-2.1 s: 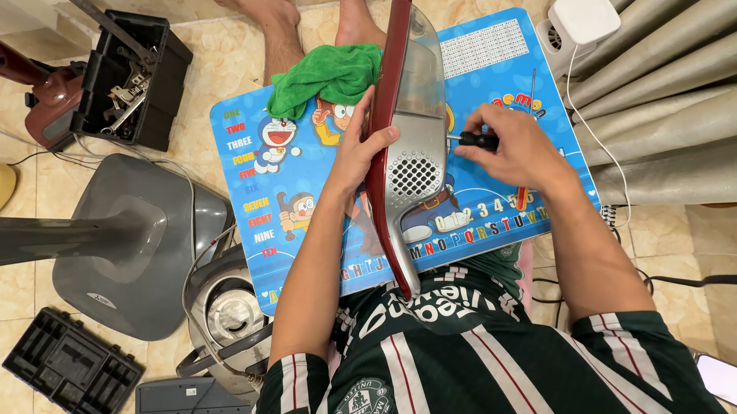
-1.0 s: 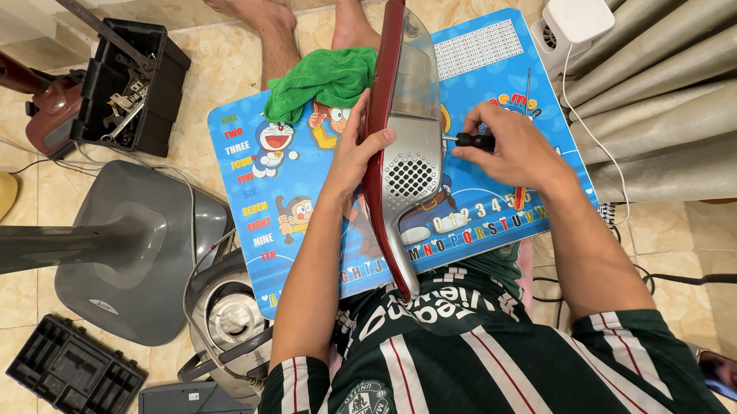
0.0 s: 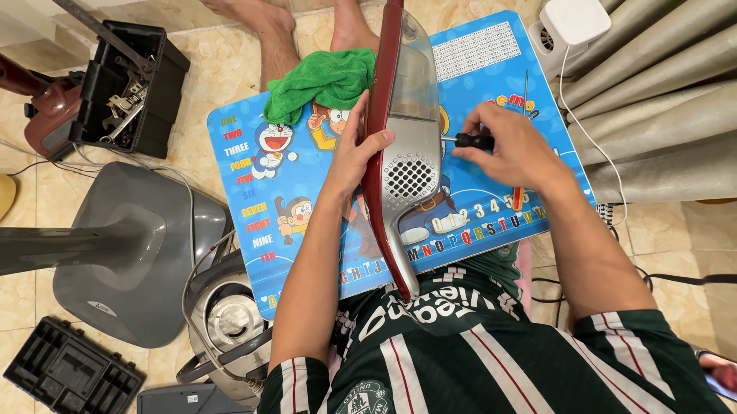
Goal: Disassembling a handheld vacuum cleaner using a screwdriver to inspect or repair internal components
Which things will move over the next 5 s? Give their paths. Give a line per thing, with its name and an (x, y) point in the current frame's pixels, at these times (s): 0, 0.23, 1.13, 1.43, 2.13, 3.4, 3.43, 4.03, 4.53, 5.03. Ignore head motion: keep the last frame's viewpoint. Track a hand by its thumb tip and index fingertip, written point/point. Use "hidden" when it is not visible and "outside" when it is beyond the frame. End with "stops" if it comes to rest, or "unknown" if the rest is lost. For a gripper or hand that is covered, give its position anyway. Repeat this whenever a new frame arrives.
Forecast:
red and silver handheld vacuum: (404, 138) (404, 136) (404, 137) (404, 136) (404, 137) (406, 135) (405, 136) (402, 128) (345, 136) (365, 145)
black-handled screwdriver: (464, 140) (464, 139) (464, 140) (464, 138) (464, 138) (490, 142) (493, 144) (534, 137) (508, 141) (475, 156)
left hand: (392, 132)/(369, 90) (391, 132)/(369, 90) (391, 133)/(369, 91) (391, 132)/(369, 90) (391, 132)/(369, 89) (400, 135)/(371, 88) (403, 138)/(372, 87) (399, 138)/(372, 66) (294, 137)/(302, 127) (319, 129)/(341, 112)
right hand: (457, 150)/(466, 134) (456, 137)/(458, 134) (455, 149)/(463, 135) (454, 137)/(455, 134) (457, 140)/(459, 134) (487, 155)/(499, 138) (491, 156)/(503, 140) (524, 150)/(530, 134) (503, 147)/(503, 140) (474, 163)/(474, 149)

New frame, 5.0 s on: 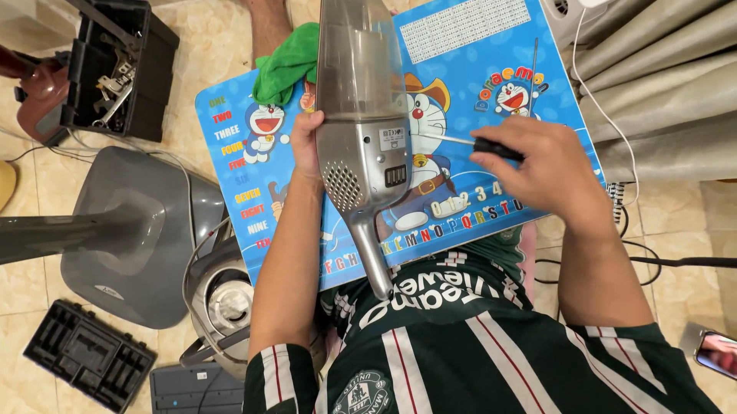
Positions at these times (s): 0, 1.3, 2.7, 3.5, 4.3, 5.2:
red and silver handheld vacuum: (363, 132) (366, 137) (384, 143) stops
black-handled screwdriver: (477, 144) (462, 142) (446, 151) stops
left hand: (314, 116)/(336, 97) (319, 113)/(343, 106) (354, 124)/(363, 86) stops
right hand: (476, 152)/(475, 137) (464, 146)/(462, 132) (451, 143)/(454, 156) (448, 156)/(449, 148) (454, 147)/(447, 155) (458, 143)/(449, 153)

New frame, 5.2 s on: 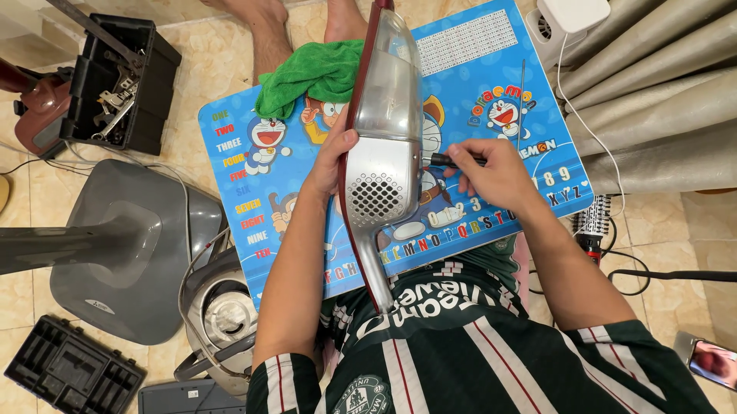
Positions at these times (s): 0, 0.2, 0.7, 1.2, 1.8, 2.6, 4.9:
right hand: (454, 150)/(445, 160) (447, 166)/(444, 156) (455, 163)/(453, 155) (461, 165)/(461, 157) (478, 167)/(476, 152) (475, 177)/(478, 158) unknown

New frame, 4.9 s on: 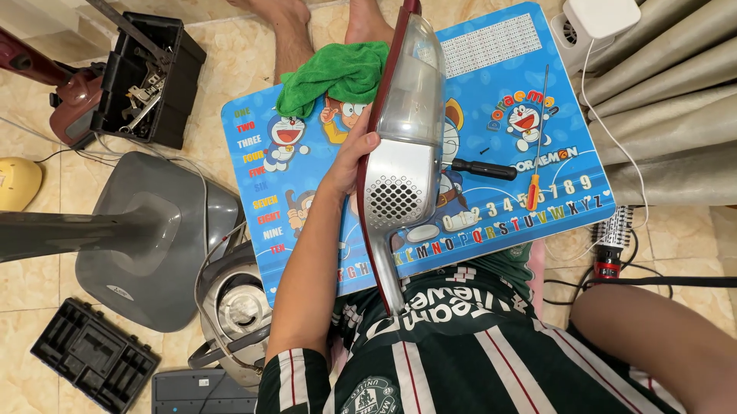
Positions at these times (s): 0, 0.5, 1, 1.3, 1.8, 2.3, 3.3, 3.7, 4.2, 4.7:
red and silver handheld vacuum: (401, 154) (397, 146) (392, 150) (396, 148) (394, 150) (394, 149) (393, 152) (394, 152) (410, 145) (448, 135)
black-handled screwdriver: (469, 167) (469, 167) (460, 160) (462, 159) (461, 160) (461, 161) (462, 164) (463, 163) (517, 159) (547, 152)
left hand: (374, 136)/(380, 100) (365, 131)/(370, 93) (362, 131)/(368, 94) (366, 132)/(373, 95) (365, 132)/(372, 95) (366, 134)/(373, 97) (366, 135)/(372, 99) (367, 135)/(373, 98) (396, 123)/(392, 89) (465, 124)/(430, 65)

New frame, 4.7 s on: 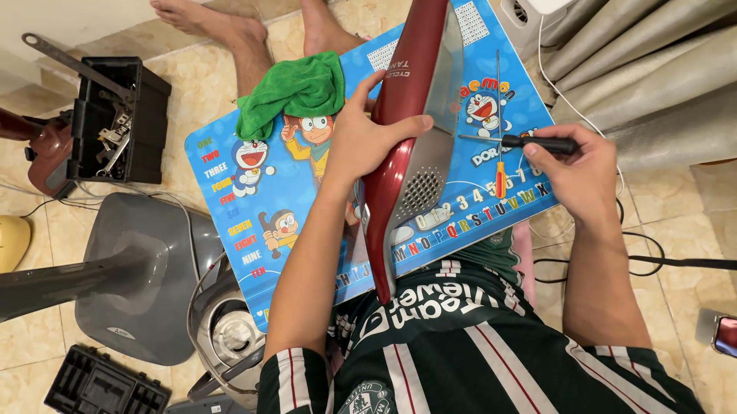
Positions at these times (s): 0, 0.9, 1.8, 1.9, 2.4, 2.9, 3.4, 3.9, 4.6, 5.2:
red and silver handheld vacuum: (412, 138) (341, 145) (344, 146) (344, 146) (352, 143) stops
black-handled screwdriver: (515, 141) (542, 146) (427, 194) stops
left hand: (425, 127)/(386, 72) (303, 146)/(312, 106) (305, 141)/(305, 104) (305, 141)/(305, 104) (316, 135)/(311, 103) (327, 134)/(318, 102) stops
right hand: (530, 154)/(538, 135) (563, 121)/(553, 124) (450, 192)/(460, 174) (448, 191)/(456, 174) (432, 198)/(423, 192) (434, 185)/(430, 184) (450, 175)/(440, 181) (444, 200)/(448, 190) (446, 201)/(447, 187) (437, 194)/(432, 181)

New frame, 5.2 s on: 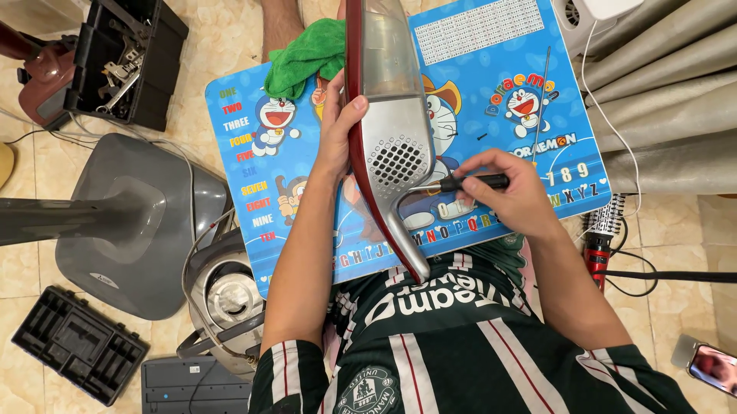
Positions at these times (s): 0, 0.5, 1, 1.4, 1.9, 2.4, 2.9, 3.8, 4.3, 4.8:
right hand: (467, 187)/(464, 172) (469, 172)/(462, 171) (479, 172)/(467, 179) (485, 177)/(469, 173) (485, 176)/(469, 177) (487, 179)/(473, 176) (484, 179)/(472, 177) (479, 187)/(473, 172) (473, 199)/(475, 174) (472, 201)/(470, 173)

